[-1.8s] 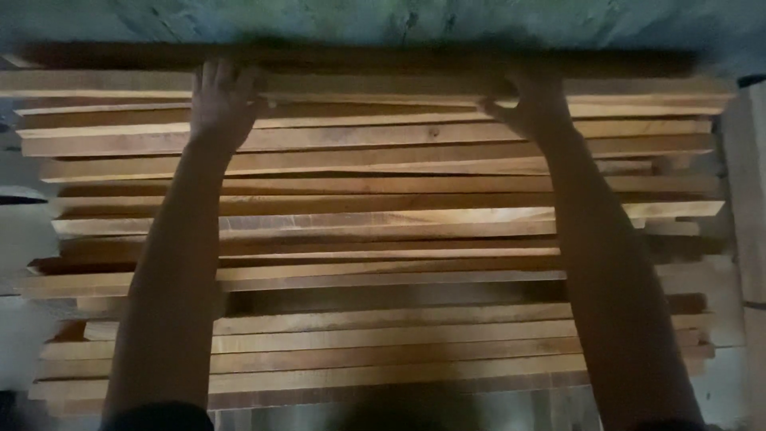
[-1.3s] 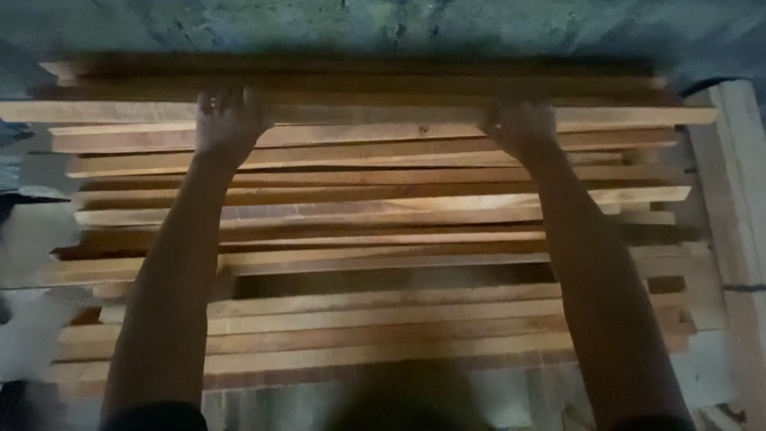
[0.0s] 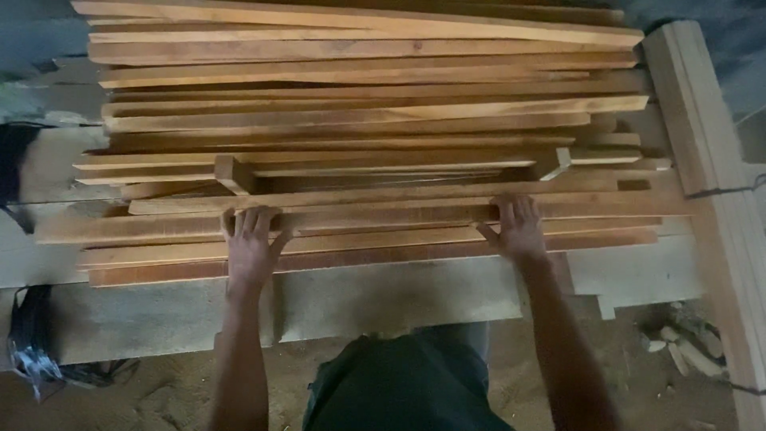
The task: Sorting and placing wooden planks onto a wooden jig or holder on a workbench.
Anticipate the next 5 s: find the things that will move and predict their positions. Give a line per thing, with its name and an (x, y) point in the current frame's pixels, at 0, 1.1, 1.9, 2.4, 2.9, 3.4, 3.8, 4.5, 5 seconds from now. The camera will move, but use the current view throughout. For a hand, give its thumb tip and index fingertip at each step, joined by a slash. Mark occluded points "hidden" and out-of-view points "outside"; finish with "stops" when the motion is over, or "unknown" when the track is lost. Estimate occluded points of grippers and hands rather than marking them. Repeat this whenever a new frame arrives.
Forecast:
long reddish-brown wooden plank: (365, 218) (377, 250) (374, 252) (370, 248) (368, 260) (376, 260) (381, 270) (377, 252) (377, 247)
long brown wooden plank: hidden hidden (376, 263) (372, 259) (377, 268) (382, 277) (386, 285) (389, 287) (386, 278)
left hand: (295, 234)/(281, 211) (294, 277)/(290, 256) (309, 274)/(312, 238) (311, 268)/(309, 238) (310, 274)/(304, 251) (303, 270)/(304, 247) (311, 288)/(304, 265) (302, 272)/(298, 256) (306, 277)/(299, 270)
right hand: (475, 224)/(494, 201) (486, 258)/(489, 247) (481, 258)/(486, 222) (480, 257)/(488, 226) (482, 265)/(484, 243) (487, 254)/(487, 238) (488, 278)/(490, 255) (484, 253)/(492, 241) (486, 259)/(488, 247)

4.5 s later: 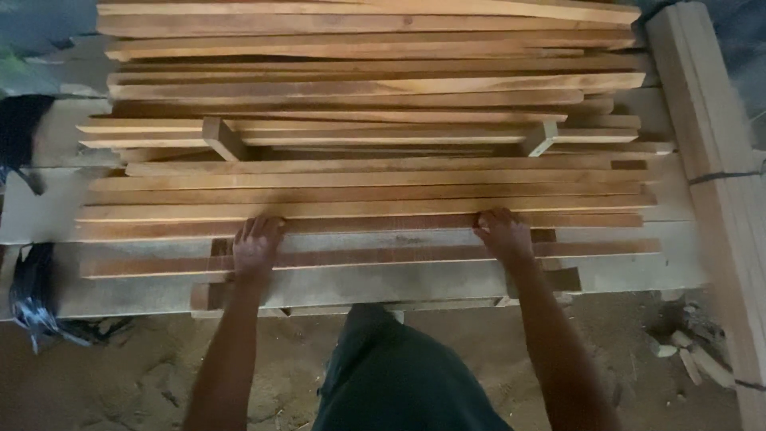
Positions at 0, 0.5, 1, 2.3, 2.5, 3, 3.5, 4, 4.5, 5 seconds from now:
long brown wooden plank: (373, 256) (373, 251) (371, 248) (372, 209) (373, 213) (378, 218) (376, 228) (378, 215) (369, 218) (373, 210)
left hand: (287, 235)/(283, 219) (292, 243)/(287, 237) (301, 259)/(287, 241) (325, 224)/(325, 176) (330, 224)/(326, 175) (315, 231)/(311, 207) (323, 233)/(307, 219) (324, 226)/(303, 194) (319, 229)/(315, 173) (296, 170)/(287, 143)
right hand: (473, 230)/(482, 218) (474, 236)/(477, 223) (466, 257)/(474, 235) (453, 221)/(457, 170) (451, 225)/(456, 179) (461, 227)/(463, 195) (460, 223)/(469, 215) (465, 228)/(474, 193) (451, 227)/(460, 177) (480, 167)/(498, 144)

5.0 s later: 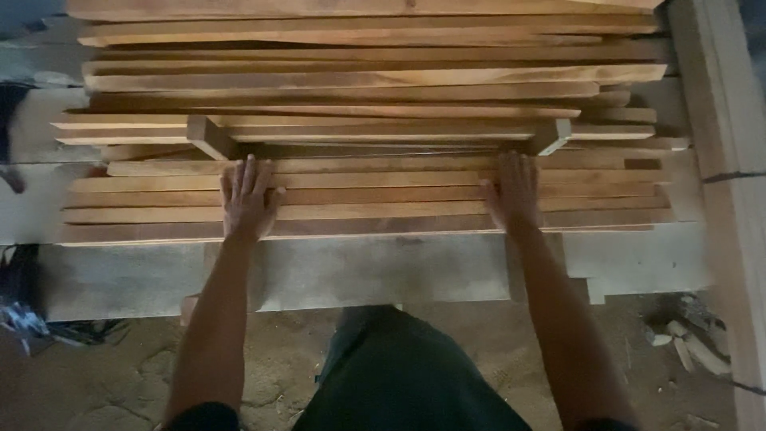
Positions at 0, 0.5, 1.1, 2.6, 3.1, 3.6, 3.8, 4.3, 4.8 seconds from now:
left hand: (283, 192)/(271, 163) (270, 194)/(262, 166) (386, 208)/(386, 175) (320, 237)/(302, 177) (306, 243)/(299, 191) (358, 243)/(362, 183) (439, 237)/(440, 177) (456, 231)/(469, 175) (450, 236)/(459, 176)
right hand: (480, 181)/(497, 154) (484, 187)/(505, 155) (392, 207)/(390, 174) (454, 195)/(481, 160) (464, 178)/(480, 154) (462, 168)/(480, 155) (464, 167)/(481, 153) (465, 168)/(471, 152) (564, 238)/(567, 186)

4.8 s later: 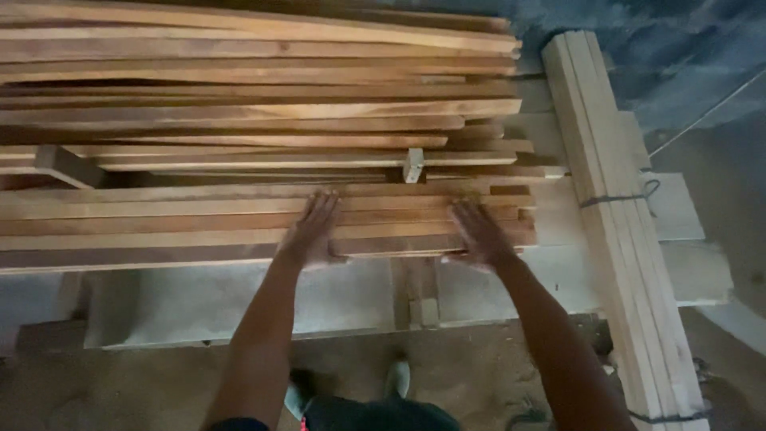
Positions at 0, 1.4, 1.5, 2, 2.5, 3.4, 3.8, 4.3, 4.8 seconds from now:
left hand: (343, 260)/(342, 201) (398, 255)/(384, 195) (398, 255)/(383, 194) (396, 257)/(386, 196) (395, 257)/(387, 196) (289, 261)/(272, 201) (251, 268)/(226, 202) stops
right hand: (440, 257)/(441, 207) (444, 253)/(453, 202) (444, 254)/(451, 201) (428, 256)/(437, 193) (430, 258)/(435, 197) (355, 256)/(370, 193) (343, 257)/(343, 195) (336, 265)/(333, 200) (338, 261)/(340, 198)

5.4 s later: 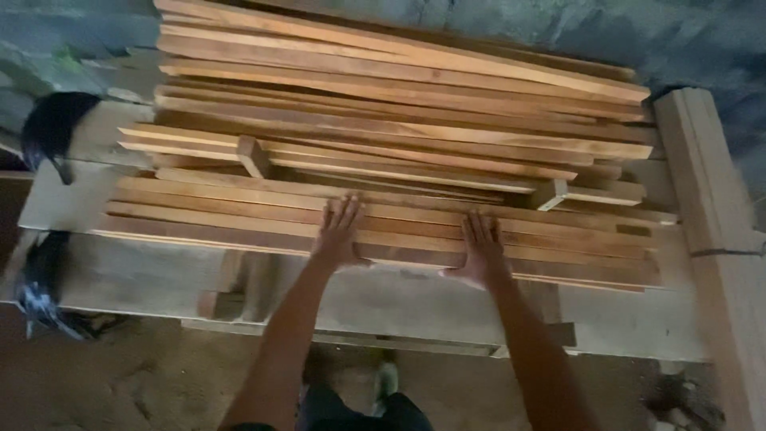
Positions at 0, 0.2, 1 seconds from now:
left hand: (366, 268)/(365, 206) (367, 267)/(367, 209) (258, 257)/(263, 207)
right hand: (445, 277)/(462, 217) (442, 277)/(462, 216) (338, 269)/(360, 208)

